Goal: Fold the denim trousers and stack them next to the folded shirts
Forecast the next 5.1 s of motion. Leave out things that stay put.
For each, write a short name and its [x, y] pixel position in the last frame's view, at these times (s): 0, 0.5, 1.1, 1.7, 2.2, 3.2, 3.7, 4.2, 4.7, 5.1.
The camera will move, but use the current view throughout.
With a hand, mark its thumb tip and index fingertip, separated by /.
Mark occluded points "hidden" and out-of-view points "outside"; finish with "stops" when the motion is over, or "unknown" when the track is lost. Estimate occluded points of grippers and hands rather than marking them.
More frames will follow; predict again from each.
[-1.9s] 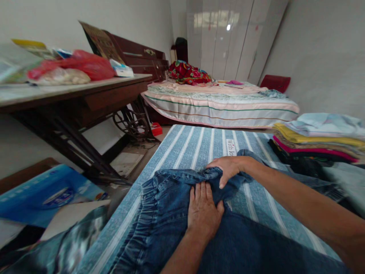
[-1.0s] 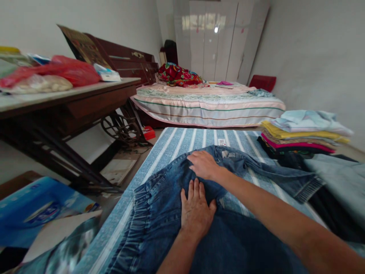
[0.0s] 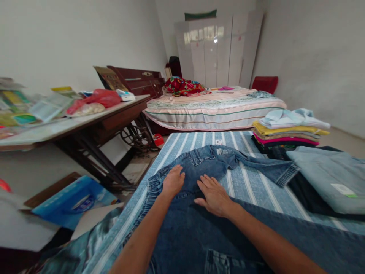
dark blue denim trousers: [202, 209] [205, 207] [207, 208] [206, 204] [208, 196] [206, 190] [208, 191] [209, 193] [210, 194] [209, 191]
left hand: [184, 174]/[183, 168] [184, 179]/[179, 171] [181, 176]/[177, 169] [194, 173]/[189, 167] [216, 166]/[214, 159] [218, 167]/[215, 159] [219, 168]/[215, 159] unknown

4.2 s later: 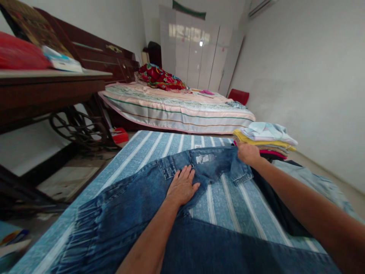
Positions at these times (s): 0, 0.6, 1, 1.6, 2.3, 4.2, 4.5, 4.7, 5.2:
right hand: [239, 151]/[241, 146] [238, 170]/[239, 169] [239, 170]/[239, 170] [266, 112]/[269, 107] [249, 111]/[247, 108] [188, 161]/[191, 162] [188, 158]/[190, 156] [191, 161]/[191, 158] [194, 162]/[189, 160]

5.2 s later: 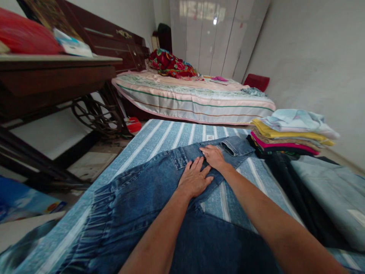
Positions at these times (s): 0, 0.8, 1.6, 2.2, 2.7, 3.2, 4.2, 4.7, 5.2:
left hand: [213, 179]/[211, 168] [211, 178]/[207, 165] [200, 154]/[203, 151] [201, 158]/[203, 150] [200, 159]/[200, 159] [200, 157]/[202, 153] [197, 159]/[204, 154] [196, 160]/[201, 158] [201, 158]/[201, 158]

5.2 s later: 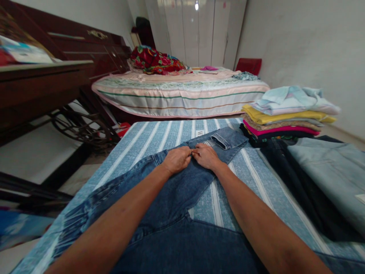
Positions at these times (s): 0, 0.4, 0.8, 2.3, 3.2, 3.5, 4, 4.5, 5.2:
left hand: [189, 158]/[189, 158] [188, 156]/[189, 155] [185, 158]/[190, 157] [186, 157]/[189, 149] [187, 159]/[187, 145] [186, 156]/[187, 145] [187, 152]/[187, 142] [191, 154]/[190, 145] [193, 149]/[190, 143]

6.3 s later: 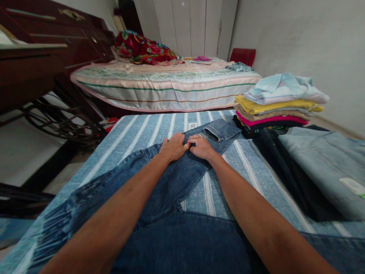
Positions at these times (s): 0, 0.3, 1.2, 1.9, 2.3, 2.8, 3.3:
left hand: [189, 144]/[185, 137] [189, 144]/[185, 137] [189, 145]/[185, 137] [188, 145]/[185, 137] [181, 140]/[176, 134] [168, 147]/[162, 146] [181, 144]/[174, 139]
right hand: [192, 149]/[185, 147] [191, 149]/[185, 147] [191, 148]/[184, 148] [191, 148]/[184, 149] [194, 139]/[191, 139] [208, 131]/[206, 129] unknown

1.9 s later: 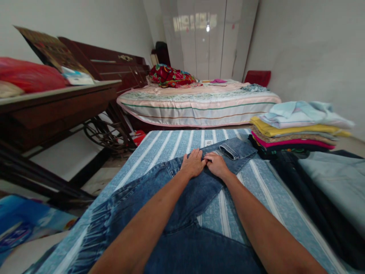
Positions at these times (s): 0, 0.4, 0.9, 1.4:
left hand: [206, 160]/[203, 152] [200, 154]/[196, 148] [188, 159]/[183, 158] [199, 157]/[193, 152]
right hand: [209, 162]/[202, 162] [212, 154]/[209, 154] [225, 147]/[223, 145] unknown

